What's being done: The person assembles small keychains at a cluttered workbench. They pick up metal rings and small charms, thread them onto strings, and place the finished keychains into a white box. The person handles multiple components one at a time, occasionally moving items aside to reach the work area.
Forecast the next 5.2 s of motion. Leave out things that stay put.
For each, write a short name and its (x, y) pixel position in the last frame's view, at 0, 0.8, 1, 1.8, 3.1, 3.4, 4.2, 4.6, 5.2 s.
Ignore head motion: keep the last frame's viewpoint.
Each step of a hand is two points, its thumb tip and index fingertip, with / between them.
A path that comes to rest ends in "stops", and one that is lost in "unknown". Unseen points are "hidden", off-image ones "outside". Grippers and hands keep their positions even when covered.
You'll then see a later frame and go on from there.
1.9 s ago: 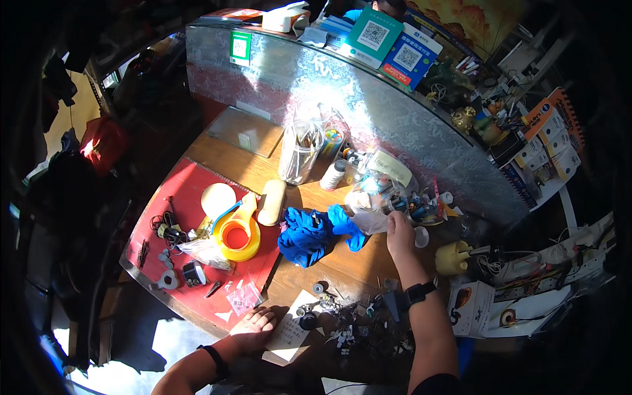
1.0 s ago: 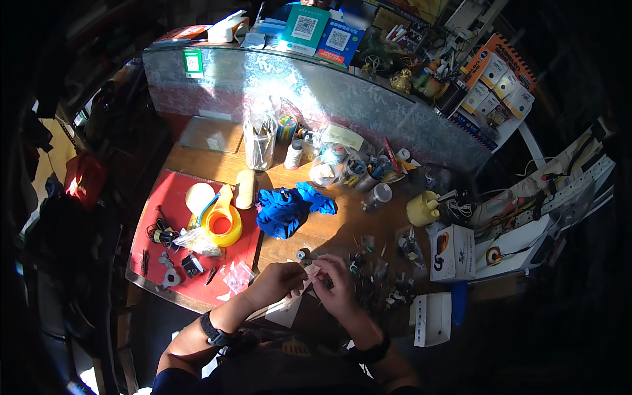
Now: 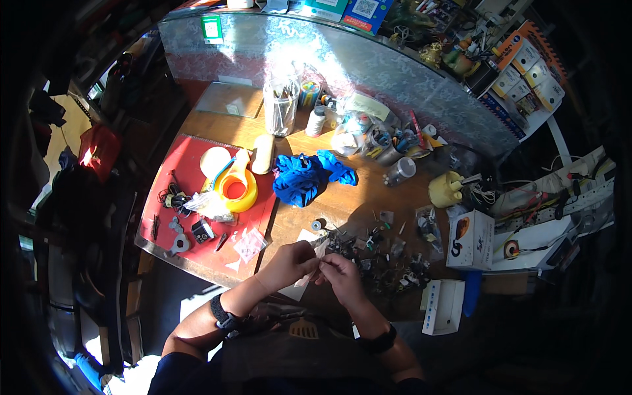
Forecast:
empty clear zip bag: (320, 251) (314, 256) (311, 257) (303, 246) (300, 268) (304, 267) (323, 262) (326, 244) (211, 250)
left hand: (318, 262)/(313, 260) (303, 273)/(309, 268) (305, 275)/(312, 264) (279, 243)/(296, 239) (295, 251)/(314, 263) (299, 254)/(314, 264) (301, 251)/(310, 263) (256, 266)/(266, 270) (174, 298)/(179, 303)
right hand: (322, 264)/(317, 265) (314, 266)/(314, 263) (315, 265)/(315, 263) (340, 251)/(339, 247) (320, 268)/(317, 261) (317, 264)/(318, 260) (339, 252)/(339, 248) (368, 208)/(362, 214) (211, 210)/(203, 224)

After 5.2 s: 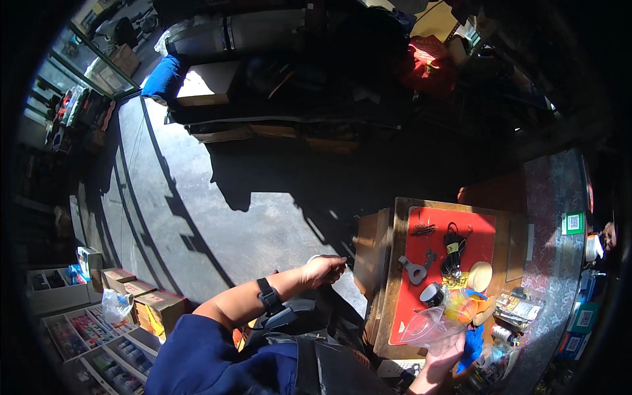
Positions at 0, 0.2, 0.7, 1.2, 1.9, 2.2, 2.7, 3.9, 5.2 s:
empty clear zip bag: (431, 328) (409, 279) (370, 178) (326, 149) (270, 177) (255, 166) (289, 265) (391, 366) hidden
left hand: (344, 258)/(342, 269) (303, 236)/(309, 242) (226, 174)/(240, 172) (206, 144)/(217, 141) (207, 136)/(213, 137) (234, 132)/(238, 142) (291, 235)/(306, 249) (412, 352)/(409, 356) (426, 394)/(435, 391)
right hand: (467, 326)/(458, 326) (451, 271)/(442, 267) (406, 160)/(392, 152) (346, 125)/(334, 128) (288, 167)/(281, 164) (285, 160)/(277, 158) (319, 292)/(314, 290) (371, 383)/(370, 381) outside

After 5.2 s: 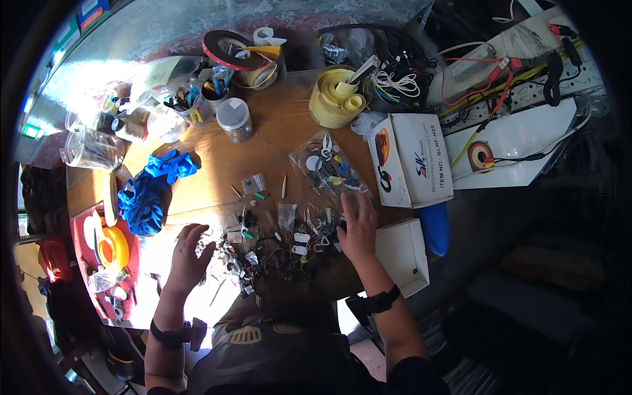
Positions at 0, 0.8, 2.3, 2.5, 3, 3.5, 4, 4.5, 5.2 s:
clear bag of small parts: (329, 170) (351, 174) (349, 173) (329, 168) (329, 168) (321, 165) (353, 180) (340, 179) (335, 163)
left hand: (212, 246)/(208, 227) (271, 251)/(273, 236) (350, 188)/(349, 182) (314, 193)/(318, 182) (274, 241)/(281, 226) (253, 267)/(252, 256) (230, 282)/(228, 274) (251, 327)/(247, 321) (284, 329)/(280, 322)
right hand: (343, 225)/(346, 198) (389, 190)/(383, 185) (354, 260)/(357, 248) (344, 257)/(346, 243) (317, 231)/(316, 214) (320, 205)/(326, 187) (376, 182)/(374, 177) (366, 153)/(365, 157) (386, 130)/(382, 131)

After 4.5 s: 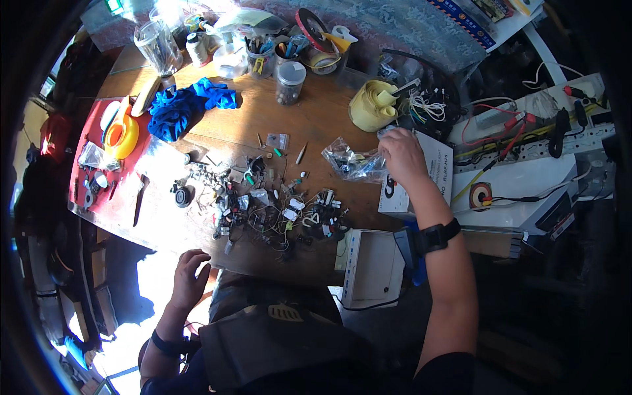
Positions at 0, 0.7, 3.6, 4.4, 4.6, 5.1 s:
clear bag of small parts: (355, 161) (358, 140) (362, 171) stops
thin pale string: hidden hidden (287, 225) (331, 208) (356, 192) (307, 173)
open white box tray: (373, 269) (373, 269) (392, 254) stops
left hand: (209, 267)/(208, 259) (239, 286)/(239, 277) (283, 248)/(274, 237) (324, 195)/(327, 190) (374, 194)/(372, 193) (205, 149)/(211, 142)
right hand: (386, 148)/(383, 151) (408, 138)/(404, 137) (370, 278)/(368, 266) (355, 245)/(352, 233) (329, 224)/(329, 202) (390, 201)/(381, 206)

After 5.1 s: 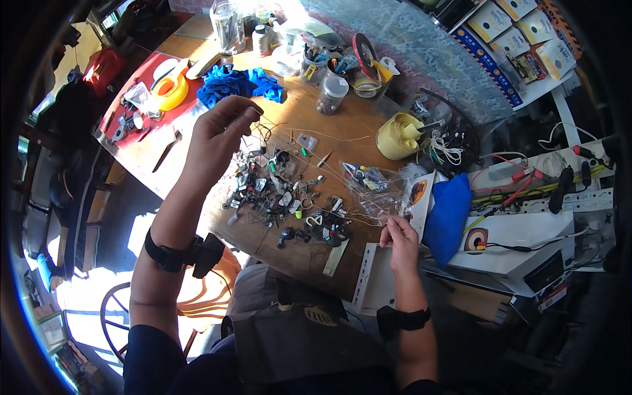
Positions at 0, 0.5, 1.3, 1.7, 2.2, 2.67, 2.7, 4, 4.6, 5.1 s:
thin pale string: (326, 166) (312, 201) (279, 211) (268, 191) (289, 167) (323, 211) (329, 216) (373, 278) (405, 283) (378, 283)
left hand: (253, 114)/(259, 112) (227, 154)/(238, 160) (163, 155)/(169, 165) (191, 132)/(206, 159) (164, 55)/(185, 70) (122, 108)/(131, 111) (128, 115)/(137, 120) (370, 281)/(369, 277) (387, 289)/(383, 301) (284, 247)/(284, 263)
right hand: (391, 219)/(382, 221) (431, 239)/(420, 247) (414, 241)/(404, 244) (336, 236)/(338, 211) (425, 246)/(409, 252) (477, 268)/(462, 269) (480, 270)/(465, 270) (387, 288)/(392, 276) (435, 274)/(431, 270) (472, 293)/(469, 292)

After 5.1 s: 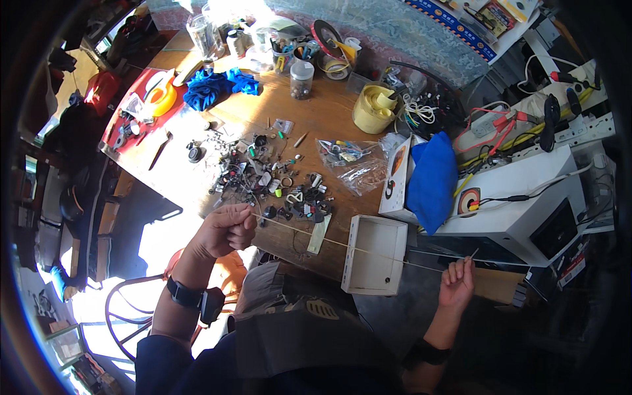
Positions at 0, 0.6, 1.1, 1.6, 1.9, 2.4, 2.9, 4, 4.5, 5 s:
thin pale string: (351, 247) (320, 223) (313, 223) (295, 211) (374, 235) (328, 247) (309, 241) (300, 215) (299, 234) (303, 223)
left hand: (247, 210)/(247, 224) (189, 163)/(190, 165) (188, 161)/(195, 158) (203, 160)/(216, 154) (331, 232)/(347, 244) (297, 206)/(303, 210) (278, 211)/(286, 215) (258, 197)/(273, 209) (293, 212)/(302, 218) (287, 202)/(299, 208)
right hand: (471, 261)/(467, 260) (489, 297)/(487, 299) (480, 319)/(479, 318) (472, 305)/(469, 307) (422, 242)/(416, 238) (369, 263)/(371, 258) (340, 255)/(342, 251) (337, 236)/(338, 235) (325, 252)/(327, 248) (325, 244)/(328, 241)

